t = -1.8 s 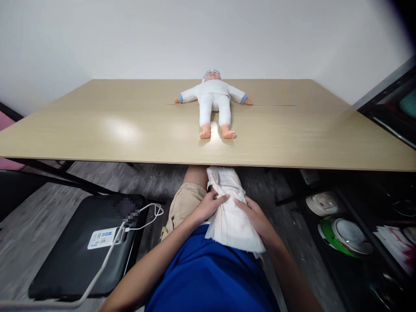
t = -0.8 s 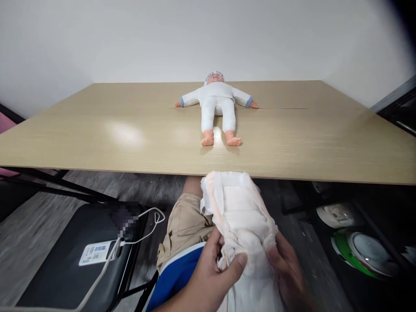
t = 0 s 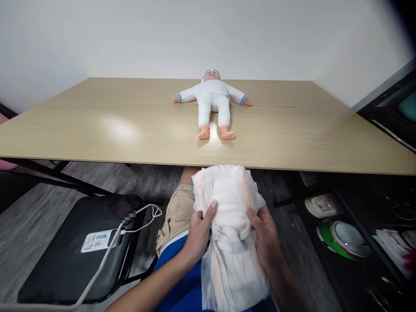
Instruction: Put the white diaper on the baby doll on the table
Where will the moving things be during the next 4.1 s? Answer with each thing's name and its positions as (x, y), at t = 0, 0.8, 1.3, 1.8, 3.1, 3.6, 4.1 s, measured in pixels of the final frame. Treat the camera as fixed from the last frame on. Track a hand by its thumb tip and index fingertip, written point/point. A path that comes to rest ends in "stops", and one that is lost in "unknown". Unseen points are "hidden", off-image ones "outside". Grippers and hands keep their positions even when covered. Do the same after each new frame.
white diaper: (231, 232) (227, 234) (229, 235) (229, 239) stops
left hand: (217, 200)/(220, 197) (213, 200)/(204, 186) (215, 202)/(207, 188) (216, 207)/(208, 194) (213, 208)/(202, 196) stops
right hand: (247, 208)/(246, 195) (272, 194)/(267, 198) (251, 202)/(250, 192) (243, 208)/(248, 196) (239, 208)/(247, 200) stops

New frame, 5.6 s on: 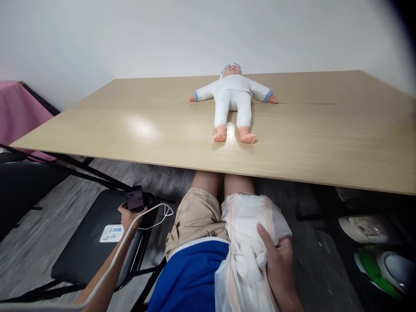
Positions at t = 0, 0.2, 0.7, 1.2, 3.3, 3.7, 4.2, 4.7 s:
white diaper: (248, 251) (247, 252) (248, 253) (248, 254) (246, 251) (247, 252) (247, 251) (238, 202)
black smartphone: hidden (132, 195) (137, 188) (141, 186) (140, 205) stops
right hand: (258, 225)/(264, 219) (258, 222)/(265, 218) (257, 221)/(265, 219) (257, 222)/(265, 219) (257, 222)/(262, 218) (257, 222)/(264, 215) (263, 228)/(262, 218) (305, 171)/(301, 175)

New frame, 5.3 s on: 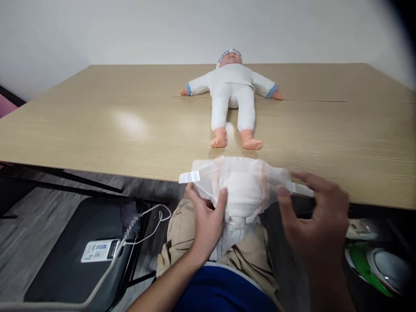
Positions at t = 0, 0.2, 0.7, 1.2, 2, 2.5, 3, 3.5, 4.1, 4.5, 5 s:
white diaper: (239, 204) (231, 205) (227, 199) (228, 194) (230, 190) (225, 137) (225, 122) (225, 116) (225, 116) (225, 117) (226, 87)
baby doll in white outfit: (232, 85) (232, 85) (232, 85) (232, 85) (229, 79) (234, 72) (224, 75) (227, 85) (227, 87) (225, 102) (225, 102)
left hand: (225, 187)/(200, 178) (224, 188)/(200, 178) (198, 186)/(182, 168) (197, 139)/(216, 120) (245, 113)/(261, 108) (261, 28)/(269, 9) (256, 65)/(261, 46) (198, 121)/(213, 111) (196, 122)/(213, 122) (213, 127)/(212, 122) (220, 64)/(217, 76)
right hand: (279, 188)/(292, 171) (235, 196)/(228, 175) (229, 191)/(223, 170) (223, 188)/(219, 165) (216, 169)/(211, 149) (210, 109)/(210, 99) (234, 96)/(233, 98) (261, 119)/(245, 115) (263, 119)/(247, 122) (244, 130)/(236, 123) (240, 71)/(239, 82)

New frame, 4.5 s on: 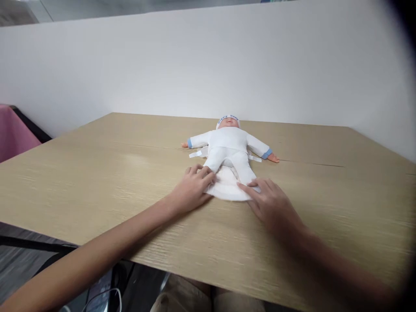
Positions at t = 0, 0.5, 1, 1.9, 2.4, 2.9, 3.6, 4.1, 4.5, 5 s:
white diaper: (228, 182) (229, 150) (229, 165) (229, 174) (229, 176) (227, 175) (226, 170) (223, 171) (223, 172) (226, 173)
left hand: (215, 190)/(214, 184) (223, 132)/(220, 139) (219, 144)/(213, 148) (252, 167)/(247, 156) (248, 167)/(244, 154) (252, 169)/(246, 153) (236, 152)/(235, 136) (197, 165)/(190, 165) (206, 147)/(200, 156) (215, 146)/(212, 148)
right hand: (249, 195)/(239, 186) (241, 137)/(241, 144) (253, 151)/(253, 153) (261, 163)/(270, 172) (237, 154)/(246, 159) (260, 154)/(265, 164) (248, 175)/(242, 156) (221, 152)/(225, 155) (212, 156)/(220, 157) (218, 150)/(225, 157)

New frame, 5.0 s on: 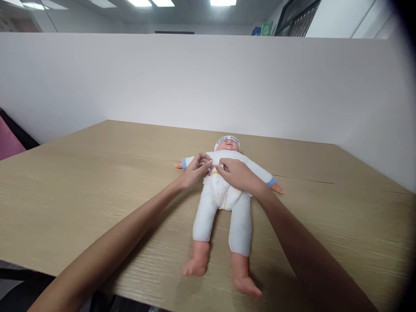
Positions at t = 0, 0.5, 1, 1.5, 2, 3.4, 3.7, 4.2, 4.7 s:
white diaper: (226, 191) (220, 187) (227, 188) (228, 186) (228, 187) (227, 189) (227, 188) (226, 186) outside
baby doll in white outfit: (226, 175) (226, 175) (226, 175) (226, 175) (226, 175) (226, 175) (226, 175) (226, 170) outside
left hand: (215, 162)/(211, 163) (223, 203)/(217, 206) (226, 204)/(212, 205) (224, 202)/(216, 204) (223, 201)/(213, 191) (218, 188)/(212, 195) (216, 191)/(211, 191) (203, 167)/(200, 157) outside/(196, 294)
right hand: (218, 166)/(225, 173) (229, 190)/(227, 189) (233, 207)/(236, 212) (230, 215)/(229, 207) (236, 204)/(243, 199) (237, 198)/(240, 201) (239, 200)/(243, 201) (249, 172)/(253, 169) (316, 270)/(296, 245)

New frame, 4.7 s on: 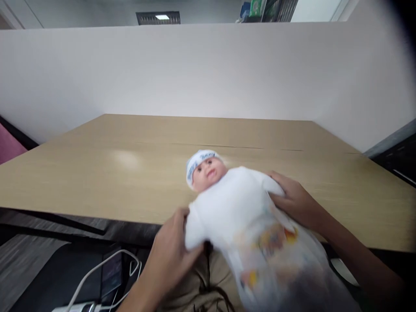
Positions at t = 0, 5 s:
white diaper: (280, 264) outside
baby doll in white outfit: (254, 227) outside
right hand: (263, 191)/(256, 183) outside

